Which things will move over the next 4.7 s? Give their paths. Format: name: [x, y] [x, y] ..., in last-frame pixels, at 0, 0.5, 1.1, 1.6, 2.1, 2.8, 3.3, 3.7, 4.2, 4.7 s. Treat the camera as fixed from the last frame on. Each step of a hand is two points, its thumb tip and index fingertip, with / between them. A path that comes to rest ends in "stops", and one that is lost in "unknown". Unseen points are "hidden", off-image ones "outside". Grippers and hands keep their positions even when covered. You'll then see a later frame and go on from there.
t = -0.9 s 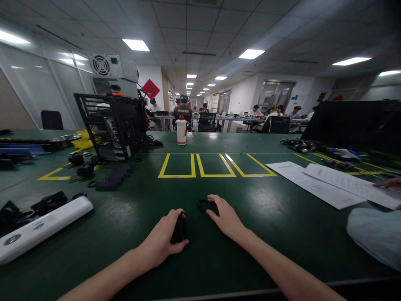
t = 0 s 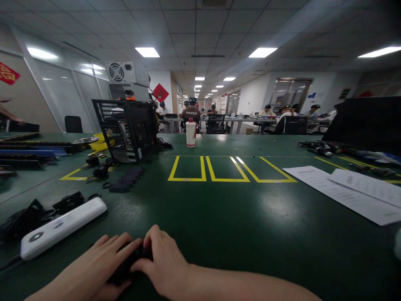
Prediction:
black computer mouse: [125, 268] [112, 262] [58, 255] [57, 258] [57, 259] [62, 257] [66, 255] [178, 200] [194, 189] [195, 192]
left hand: [123, 273]/[142, 248] [120, 262]/[129, 241] [70, 251]/[74, 234] [69, 256]/[73, 240] [66, 262]/[74, 240] unknown
right hand: [131, 274]/[143, 248] [119, 270]/[130, 248] [214, 214]/[211, 213] [212, 216]/[210, 216] [212, 217]/[209, 217] [213, 218]/[210, 218] [213, 217]/[209, 217] [191, 204]/[190, 199] [196, 187]/[196, 185] [199, 193]/[198, 185]

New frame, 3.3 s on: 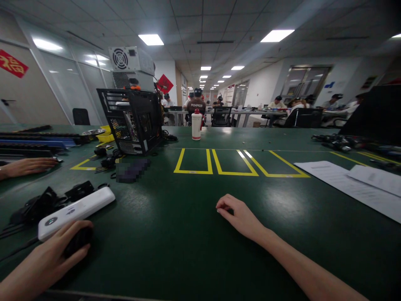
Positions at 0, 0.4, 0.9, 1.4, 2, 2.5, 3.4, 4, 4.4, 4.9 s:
black computer mouse: [79, 240] [185, 192] [202, 181] [202, 184] [208, 186] stops
left hand: [95, 238]/[102, 223] [189, 199]/[190, 189] [207, 188]/[205, 171] [208, 196]/[207, 175] [214, 197]/[213, 177] stops
right hand: [221, 210]/[217, 210] [199, 197]/[197, 191] [204, 180]/[203, 178] [207, 186]/[205, 177] [213, 185]/[211, 179] stops

